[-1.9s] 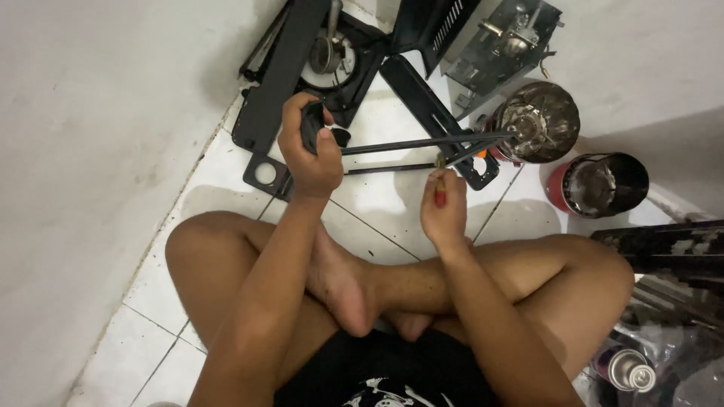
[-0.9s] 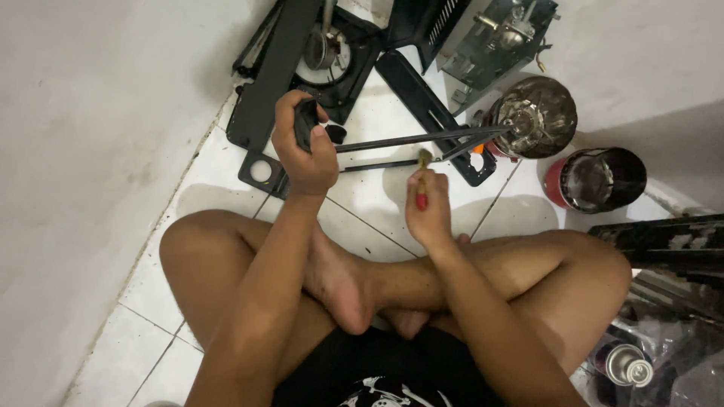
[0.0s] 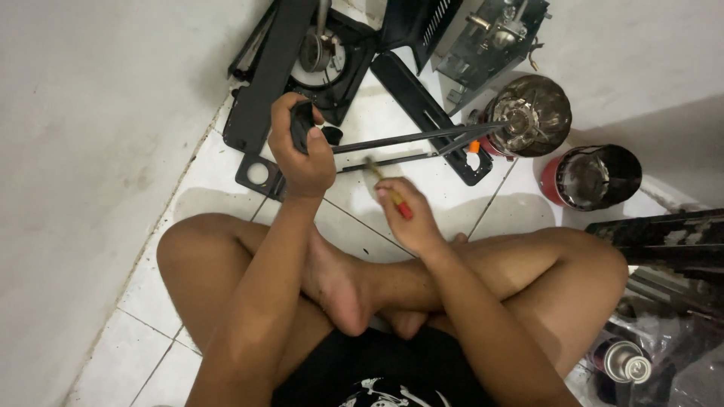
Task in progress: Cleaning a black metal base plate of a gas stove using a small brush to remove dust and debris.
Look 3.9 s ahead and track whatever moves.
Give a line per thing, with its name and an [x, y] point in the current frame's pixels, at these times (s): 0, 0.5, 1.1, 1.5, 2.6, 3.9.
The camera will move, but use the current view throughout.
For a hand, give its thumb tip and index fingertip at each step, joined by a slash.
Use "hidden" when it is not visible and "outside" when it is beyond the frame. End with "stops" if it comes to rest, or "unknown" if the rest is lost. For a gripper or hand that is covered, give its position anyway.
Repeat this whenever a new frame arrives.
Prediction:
small yellow brush with red tip: [388, 189] [457, 176] [472, 175] [374, 198] [371, 187] [370, 182]
right hand: [380, 192]/[374, 187] [450, 177]/[441, 177] [463, 185]/[451, 181] [368, 218]/[361, 209] [370, 187]/[361, 189] [367, 179]/[359, 176]

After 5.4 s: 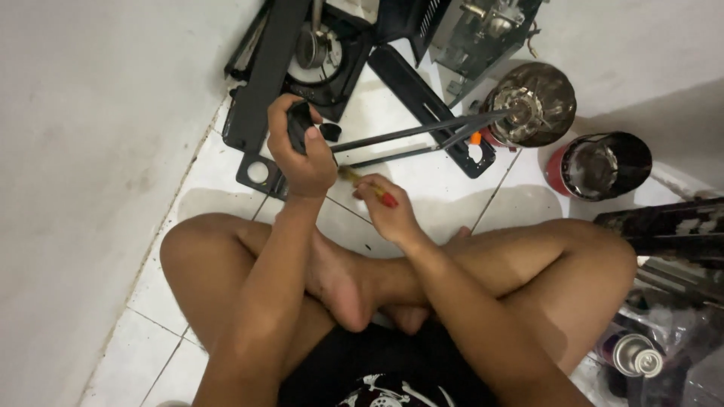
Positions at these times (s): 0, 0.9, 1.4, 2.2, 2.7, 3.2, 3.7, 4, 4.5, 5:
black metal stove base frame: [387, 137] [386, 133] [386, 133] [382, 134] [380, 139] [383, 139] [382, 132] [378, 134] [384, 135] [407, 137]
small yellow brush with red tip: [365, 187] [359, 190] [360, 184] [359, 191] [527, 161] [555, 144] [528, 147] [538, 148] [499, 157] [502, 158]
left hand: [307, 126]/[301, 97] [306, 123]/[300, 93] [302, 131]/[300, 95] [295, 128]/[299, 95] [295, 134]/[300, 103] [296, 138]/[296, 103] [288, 134]/[288, 98] [289, 135]/[287, 100] [285, 133]/[282, 102] [369, 118]/[367, 90]
right hand: [362, 187]/[352, 185] [355, 189]/[345, 188] [358, 185]/[346, 184] [363, 182]/[348, 192] [560, 174]/[523, 175] [606, 151]/[569, 146] [552, 136]/[532, 141] [567, 138]/[546, 140] [512, 145]/[495, 152] [505, 145]/[491, 153]

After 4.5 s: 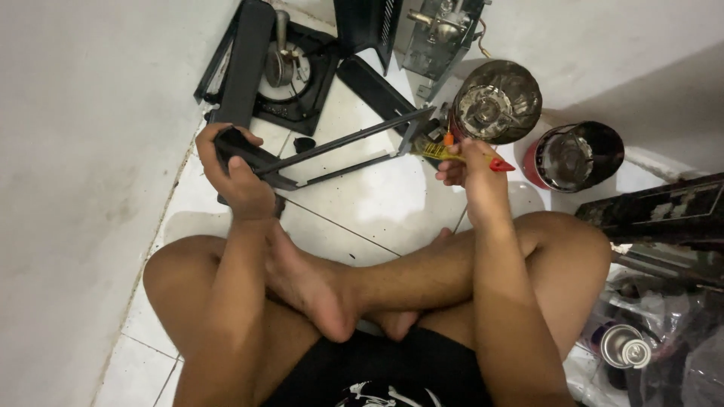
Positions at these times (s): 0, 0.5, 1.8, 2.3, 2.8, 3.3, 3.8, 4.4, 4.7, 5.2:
black metal stove base frame: [330, 146] [342, 146] [295, 167] [295, 165] [294, 165] stops
small yellow brush with red tip: [458, 155] [461, 155] [472, 147] [466, 152] [466, 148] [457, 150] [441, 155] [451, 151] stops
left hand: [229, 155]/[228, 126] [303, 132]/[292, 106] [399, 133]/[396, 132] [396, 129]/[393, 126] [394, 128]/[393, 125] [396, 127]/[391, 129] [394, 130]/[391, 125] [390, 124]/[387, 122] stops
right hand: [469, 142]/[454, 150] [461, 142]/[450, 151] [490, 137]/[476, 138] [478, 142]/[464, 141] [479, 136]/[465, 136] [464, 139]/[452, 139] [439, 149]/[431, 150] [456, 143]/[447, 142] [447, 140]/[436, 137] [453, 142]/[442, 140]

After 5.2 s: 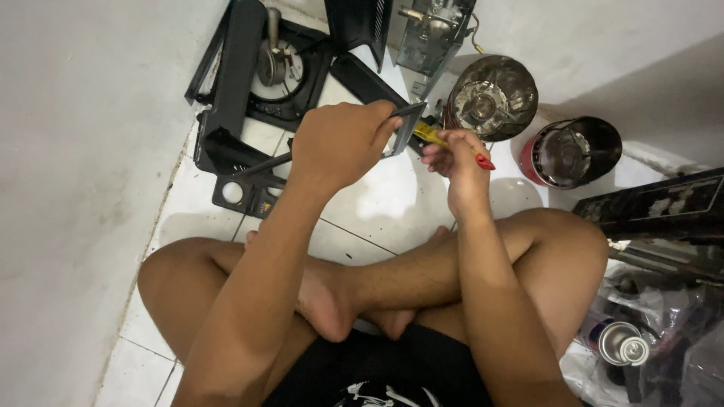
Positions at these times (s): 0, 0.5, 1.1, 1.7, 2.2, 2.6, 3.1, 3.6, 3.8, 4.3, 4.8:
small yellow brush with red tip: [448, 145] [452, 145] [451, 147] [450, 146] [447, 147] [441, 149] [425, 153] [426, 150] [422, 164] [393, 183] [434, 170]
right hand: [453, 138]/[442, 136] [461, 136]/[447, 136] [458, 138]/[446, 138] [456, 139]/[443, 137] [451, 138]/[438, 136] [439, 142]/[432, 138] [428, 165]/[426, 144] [428, 157]/[432, 131] [422, 173]/[420, 153] [390, 192]/[391, 175] [427, 184]/[445, 156]

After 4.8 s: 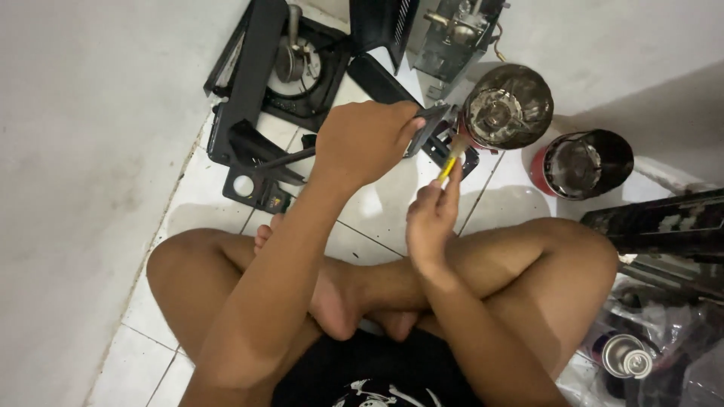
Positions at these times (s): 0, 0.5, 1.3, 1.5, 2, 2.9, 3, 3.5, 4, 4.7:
small yellow brush with red tip: [446, 172] [427, 167] [431, 163] [428, 162] [428, 161] [420, 170] [421, 169] [429, 155] [445, 146] [452, 147]
left hand: [408, 121]/[409, 116] [407, 119]/[403, 123] [404, 119]/[401, 118] [406, 120]/[396, 127] [402, 116]/[390, 127] [407, 114]/[392, 133] stops
right hand: [438, 185]/[457, 159] [423, 181]/[437, 155] [428, 177]/[445, 144] [427, 177]/[441, 141] [431, 173]/[428, 149] [423, 174]/[424, 165] [422, 176]/[424, 165] [430, 164]/[429, 144] [447, 160]/[456, 124] [449, 152]/[464, 124]

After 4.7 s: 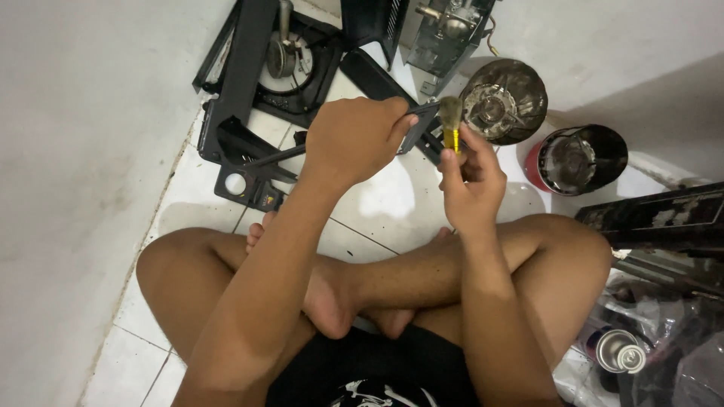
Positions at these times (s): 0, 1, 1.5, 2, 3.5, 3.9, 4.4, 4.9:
small yellow brush with red tip: [451, 145] [445, 151] [438, 154] [423, 165] [422, 167] [424, 160] [445, 160] [420, 165]
right hand: [448, 150]/[464, 122] [442, 153]/[453, 130] [435, 156]/[440, 134] [423, 172]/[425, 158] [423, 167]/[426, 163] [425, 160]/[426, 153] [454, 154]/[453, 130] [419, 160]/[418, 157]

